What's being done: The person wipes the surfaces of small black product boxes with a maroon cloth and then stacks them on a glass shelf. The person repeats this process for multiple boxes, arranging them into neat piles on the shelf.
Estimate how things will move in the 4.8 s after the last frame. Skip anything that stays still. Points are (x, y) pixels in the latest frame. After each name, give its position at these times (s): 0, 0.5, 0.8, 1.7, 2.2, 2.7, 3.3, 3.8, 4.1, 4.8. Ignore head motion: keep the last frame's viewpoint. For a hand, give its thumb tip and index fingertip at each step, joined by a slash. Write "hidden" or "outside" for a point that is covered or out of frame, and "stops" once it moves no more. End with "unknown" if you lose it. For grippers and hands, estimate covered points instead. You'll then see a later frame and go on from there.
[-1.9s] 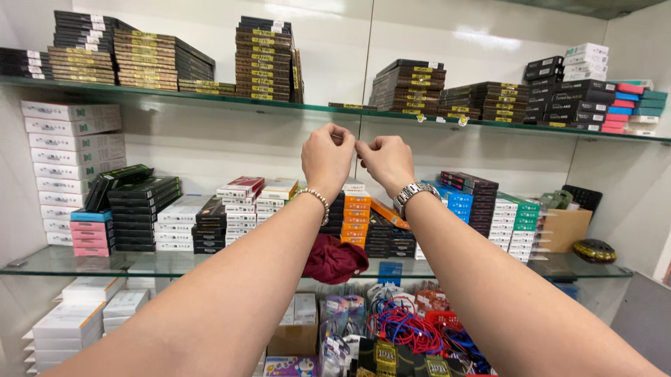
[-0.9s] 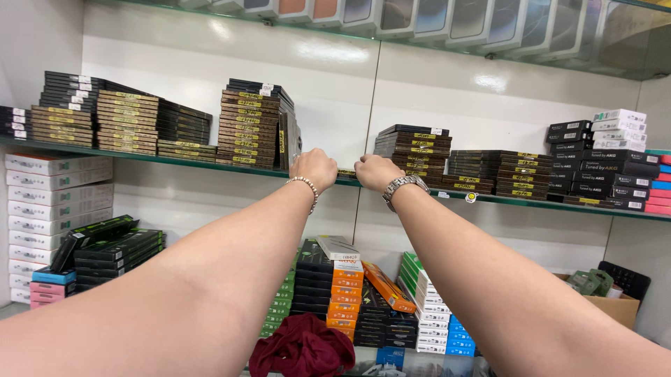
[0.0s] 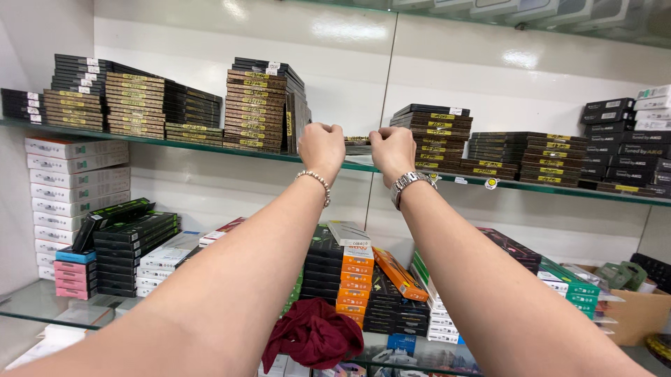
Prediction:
black box with gold elephant: (358, 141) (363, 171) (366, 167) outside outside outside outside stops
maroon cloth: (312, 333) (312, 333) (312, 333) (312, 333) (312, 333) (312, 333) (312, 332) outside outside outside
left hand: (337, 129)/(335, 138) (348, 154)/(335, 164) (355, 190)/(343, 178) outside outside outside/(300, 371) (311, 339)/(302, 327) outside outside outside
right hand: (372, 134)/(376, 136) (394, 163)/(397, 167) (413, 190)/(427, 178) outside outside outside outside outside outside outside

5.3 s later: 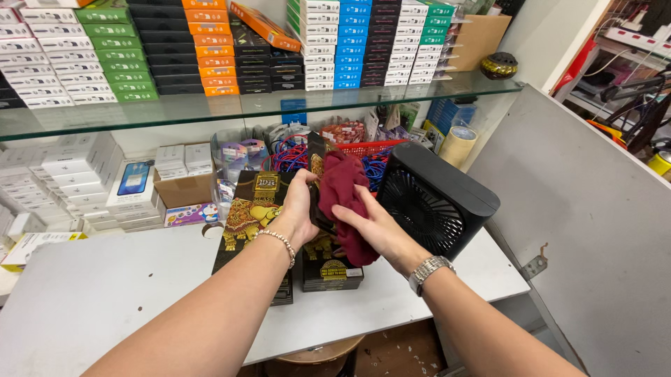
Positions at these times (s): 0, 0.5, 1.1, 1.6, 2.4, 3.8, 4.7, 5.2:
maroon cloth: (344, 201) (297, 153) (292, 160) (286, 176) (260, 186) (195, 192) (177, 253) (143, 210)
black box with gold elephant: (320, 188) (276, 210) (239, 224) (168, 179) (174, 150) (85, 219) (130, 275) (122, 280)
left hand: (315, 168)/(342, 172) (262, 157)/(304, 180) (253, 211)/(257, 167) (168, 177)/(175, 140) (143, 161)/(167, 149) (85, 194)/(97, 193) (132, 271)/(115, 270) (136, 224)/(135, 226)
right hand: (340, 211)/(349, 191) (284, 158)/(302, 146) (278, 115)/(302, 110) (296, 121)/(276, 121) (278, 137)/(290, 132) (187, 145)/(207, 136) (160, 227)/(178, 232) (134, 178)/(150, 188)

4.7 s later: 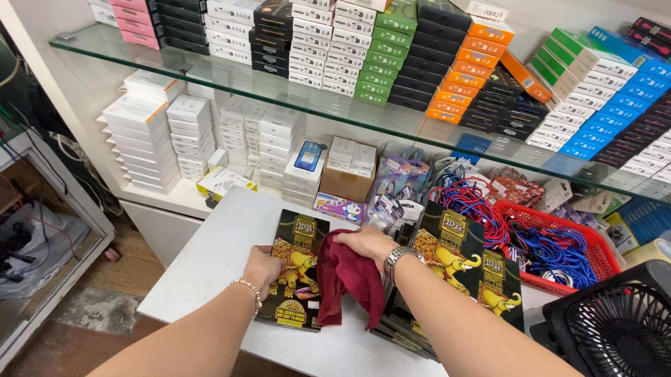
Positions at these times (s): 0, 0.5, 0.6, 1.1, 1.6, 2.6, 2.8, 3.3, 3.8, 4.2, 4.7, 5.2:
maroon cloth: (348, 274) (358, 234) (373, 224) (572, 328) (537, 370) (567, 317) (590, 335) (606, 285) (582, 287) (583, 268) (546, 245) (512, 277)
black box with gold elephant: (295, 270) (305, 286) stops
black boxes with gold elephant: (497, 293) (497, 293) (497, 293) (497, 293) (503, 310) (567, 317) (606, 329) (583, 351) (557, 363) (597, 344) (542, 281) (451, 232)
left hand: (285, 260)/(270, 249) (311, 223)/(305, 221) (343, 195)/(341, 202) (538, 256)/(517, 254) (506, 323)/(471, 308) (554, 264)/(529, 267) (587, 264)/(569, 270) (587, 281)/(575, 260) (566, 301)/(579, 272) (598, 259)/(586, 235) (529, 181)/(517, 162) (408, 156)/(412, 152)
right hand: (336, 239)/(343, 246) (356, 197)/(354, 205) (380, 191)/(372, 197) (622, 305)/(609, 293) (550, 344)/(557, 340) (568, 284)/(608, 255) (614, 275)/(620, 265) (644, 240)/(648, 225) (627, 217)/(611, 213) (625, 224)/(630, 214) (541, 233)/(580, 209) (513, 248)/(540, 225)

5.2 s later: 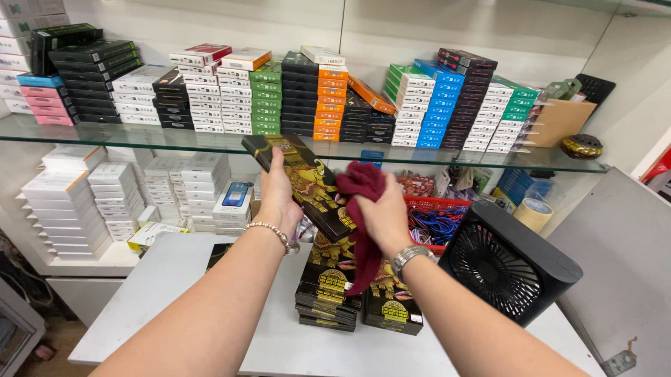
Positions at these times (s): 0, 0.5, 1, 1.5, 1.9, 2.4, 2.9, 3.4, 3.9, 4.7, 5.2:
maroon cloth: (362, 215) (353, 215) (256, 290) (259, 297) (278, 220) (356, 221) (438, 289) (427, 304) (427, 299) (452, 236) (420, 225)
black boxes with gold elephant: (301, 186) (260, 195) (231, 249) (234, 257) (232, 278) stops
black boxes with gold elephant: (393, 293) (393, 293) (393, 293) (393, 293) (393, 293) (393, 293) (393, 293) (397, 260) (399, 253) (404, 208) (408, 217)
left hand: (275, 151)/(284, 151) (232, 165)/(244, 171) (218, 252)/(220, 240) (215, 270)/(209, 260) (254, 188)/(262, 207) (342, 182)/(341, 187) (422, 226)/(411, 241) (403, 258)/(398, 274) (412, 245)/(400, 259) (396, 199)/(396, 198) (396, 188)/(412, 205)
right hand: (353, 194)/(371, 178) (351, 164)/(332, 180) (247, 248)/(249, 264) (243, 253)/(245, 270) (289, 181)/(278, 192) (361, 183)/(350, 188) (443, 255)/(433, 263) (428, 269)/(420, 280) (421, 267)/(416, 278) (461, 209)/(456, 202) (410, 211)/(428, 190)

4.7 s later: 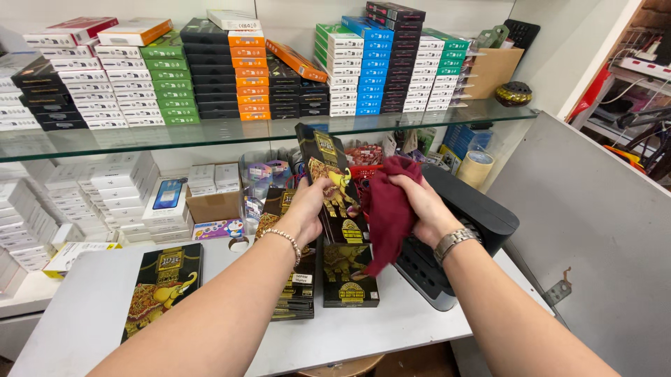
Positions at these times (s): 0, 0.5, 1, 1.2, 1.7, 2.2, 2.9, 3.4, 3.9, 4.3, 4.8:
maroon cloth: (390, 207) (354, 202) (355, 188) (393, 187) (380, 174) (368, 211) (391, 283) (387, 306) stops
black boxes with gold elephant: (333, 186) (336, 197) (338, 217) (336, 215) (334, 210) (308, 175) (322, 172) (290, 173) (166, 180) (132, 206) (182, 267)
left hand: (329, 175)/(331, 174) (324, 164)/(346, 180) (346, 204)/(351, 176) (339, 208)/(342, 185) (344, 213)/(350, 187) (296, 152)/(304, 149) (290, 166)/(303, 161) (263, 152)/(272, 150) (130, 160)/(151, 160) (98, 194)/(103, 194) (154, 269)/(147, 274)
right hand: (395, 178)/(390, 171) (339, 190)/(358, 162) (348, 160)/(370, 141) (391, 154)/(406, 153) (384, 132)/(390, 132) (361, 173)/(369, 161) (374, 263)/(384, 232) (326, 166)/(315, 171) (201, 175)/(198, 180) (162, 206)/(162, 193) (196, 264)/(198, 258)

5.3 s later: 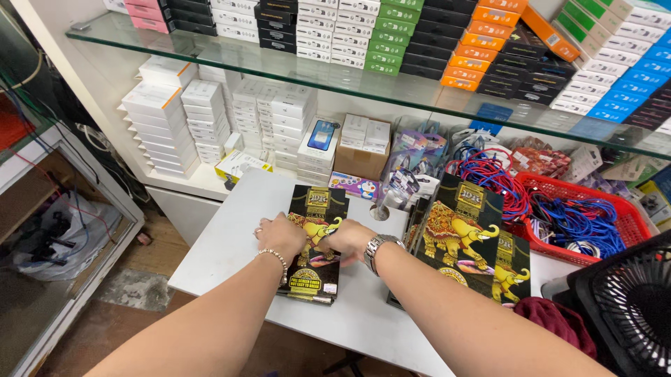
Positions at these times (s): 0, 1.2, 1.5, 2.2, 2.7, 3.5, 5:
maroon cloth: (554, 325) (570, 368) (568, 367) outside outside outside outside
black boxes with gold elephant: (313, 241) (294, 244) stops
black boxes with gold elephant: (511, 274) (501, 275) (503, 276) (579, 298) (590, 322) (605, 342) (579, 273)
left hand: (299, 233)/(283, 223) (515, 287)/(510, 289) (514, 281)/(489, 279) (583, 235)/(608, 269) (606, 273)/(607, 265) (650, 335)/outside (589, 193)/(594, 205)
right hand: (318, 247)/(324, 240) (522, 345)/(556, 315) (527, 339)/(556, 316) (604, 303)/(609, 269) (670, 259)/(648, 246) outside (620, 304)/(650, 259)

